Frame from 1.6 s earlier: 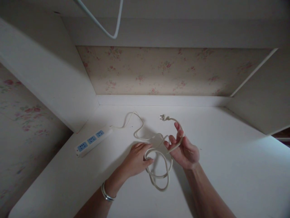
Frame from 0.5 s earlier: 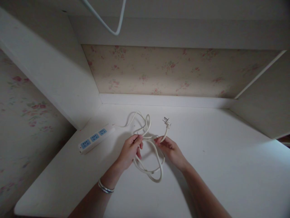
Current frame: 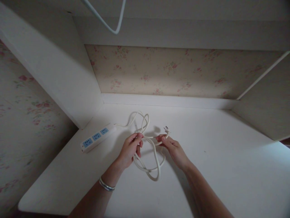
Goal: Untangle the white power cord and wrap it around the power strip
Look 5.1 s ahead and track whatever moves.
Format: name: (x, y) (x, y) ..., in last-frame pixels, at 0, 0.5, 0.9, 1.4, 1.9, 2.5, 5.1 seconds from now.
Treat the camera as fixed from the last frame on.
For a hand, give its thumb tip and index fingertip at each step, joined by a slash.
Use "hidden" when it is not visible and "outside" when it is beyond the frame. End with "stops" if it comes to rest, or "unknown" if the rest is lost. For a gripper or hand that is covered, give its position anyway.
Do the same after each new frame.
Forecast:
white power cord: (150, 144) (149, 144) (147, 143) (149, 145) (151, 146) (156, 144) (164, 155)
left hand: (142, 134)/(144, 138) (140, 132)/(142, 136) (140, 132)/(141, 135) (142, 135)/(143, 138) (144, 137)/(147, 141) (146, 138)/(150, 146) (156, 156)/(155, 164)
right hand: (163, 139)/(157, 141) (166, 139)/(169, 125) (166, 139)/(161, 139) (157, 145)/(159, 148) (162, 137)/(163, 136) (176, 129)/(176, 132) (251, 148)/(251, 144)

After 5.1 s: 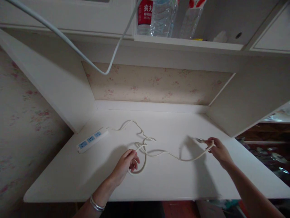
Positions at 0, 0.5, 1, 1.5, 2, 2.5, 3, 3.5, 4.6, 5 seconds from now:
white power cord: (146, 151) (159, 155) (152, 154) (154, 157) (172, 132) (157, 125) (163, 135) (160, 141) (147, 140) (143, 139)
left hand: (137, 151)/(137, 157) (159, 151)/(155, 157) (145, 139)/(152, 139) (140, 132)/(139, 130) (122, 128)/(122, 130) (127, 152)/(130, 152) (156, 141)/(155, 134) (147, 141)/(146, 143) (128, 139)/(129, 138) (151, 158)/(155, 154)
right hand: (207, 143)/(208, 140) (218, 163)/(206, 152) (174, 160)/(173, 148) (175, 168)/(178, 165) (207, 144)/(212, 151) (180, 126)/(185, 132) (174, 125)/(179, 130) (179, 128)/(185, 135) (157, 138)/(157, 137) (159, 142)/(155, 146)

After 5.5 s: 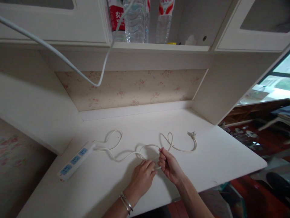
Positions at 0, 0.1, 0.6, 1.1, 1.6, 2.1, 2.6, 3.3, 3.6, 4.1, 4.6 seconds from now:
white power cord: (143, 150) (143, 151) (145, 152) (147, 160) (144, 165) (147, 154) (133, 154) (135, 161) (137, 161) (135, 149) (135, 144)
left hand: (153, 171)/(156, 167) (152, 170)/(155, 170) (152, 165)/(154, 163) (145, 177)/(136, 180) (143, 174)/(142, 183) (150, 160)/(151, 168) (110, 162)/(111, 161) (127, 158)/(127, 157) (124, 150)/(125, 152) (111, 149)/(113, 150) (136, 172)/(141, 170)
right hand: (163, 148)/(160, 151) (162, 148)/(159, 152) (162, 151)/(158, 155) (165, 145)/(162, 148) (158, 148)/(156, 151) (157, 152)/(155, 153) (173, 147)/(172, 148) (169, 147)/(167, 146) (169, 143)/(167, 144) (164, 134)/(165, 138) (162, 126)/(162, 130)

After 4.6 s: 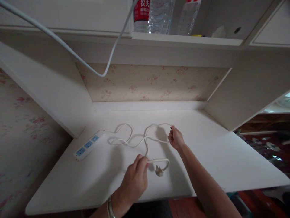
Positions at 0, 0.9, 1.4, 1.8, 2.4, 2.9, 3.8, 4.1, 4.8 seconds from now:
white power cord: (144, 138) (149, 135) (154, 141) (161, 141) (172, 140) (170, 142) (173, 150) (174, 150) (175, 144)
white power strip with blue sockets: (89, 145) (89, 145) (89, 145) (88, 147) (84, 148) (91, 163) (123, 174) (124, 172) (128, 171)
right hand: (172, 124)/(172, 128) (177, 122)/(173, 123) (174, 149)/(172, 151) (184, 137)/(185, 139) (191, 128)/(197, 120) (126, 138)/(126, 131) (133, 152)/(139, 150) (136, 148)/(138, 153) (140, 157)/(151, 159)

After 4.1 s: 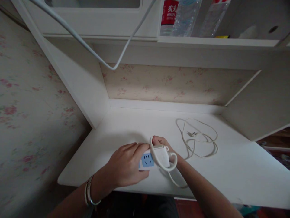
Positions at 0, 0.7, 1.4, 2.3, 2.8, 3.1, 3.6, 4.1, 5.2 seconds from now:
white power cord: (189, 148) (191, 142) (186, 143) (193, 155) (191, 151) (189, 149) (200, 145) (183, 168) (181, 171)
white power strip with blue sockets: (143, 160) (144, 162) (147, 150) (162, 185) (159, 163) (149, 149) (159, 164) (167, 179) (163, 174)
left hand: (143, 167)/(149, 150) (145, 168)/(151, 158) (147, 156)/(152, 143) (172, 209)/(166, 179) (171, 176)/(161, 157) (155, 153)/(150, 145) (160, 169)/(162, 159) (167, 189)/(169, 175) (168, 184)/(166, 170)
right hand: (152, 142)/(153, 148) (156, 150)/(166, 154) (155, 153)/(157, 163) (161, 134)/(163, 150) unknown

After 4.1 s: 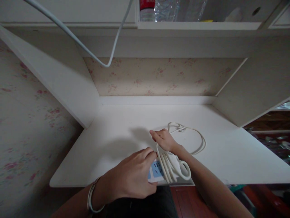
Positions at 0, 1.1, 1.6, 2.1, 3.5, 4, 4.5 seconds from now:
white power cord: (172, 159) (169, 162) (166, 160) hidden (171, 173) (155, 137) (162, 157)
white power strip with blue sockets: (152, 171) (150, 166) (147, 166) (143, 153) (154, 177) (143, 141) (152, 156)
left hand: (154, 180)/(157, 166) (157, 175)/(156, 162) (154, 176)/(152, 160) (151, 158)/(147, 147) (152, 182)/(158, 169) (141, 145)/(145, 135) (149, 158)/(153, 151)
right hand: (151, 131)/(156, 143) (149, 137)/(157, 144) (153, 138)/(156, 150) unknown

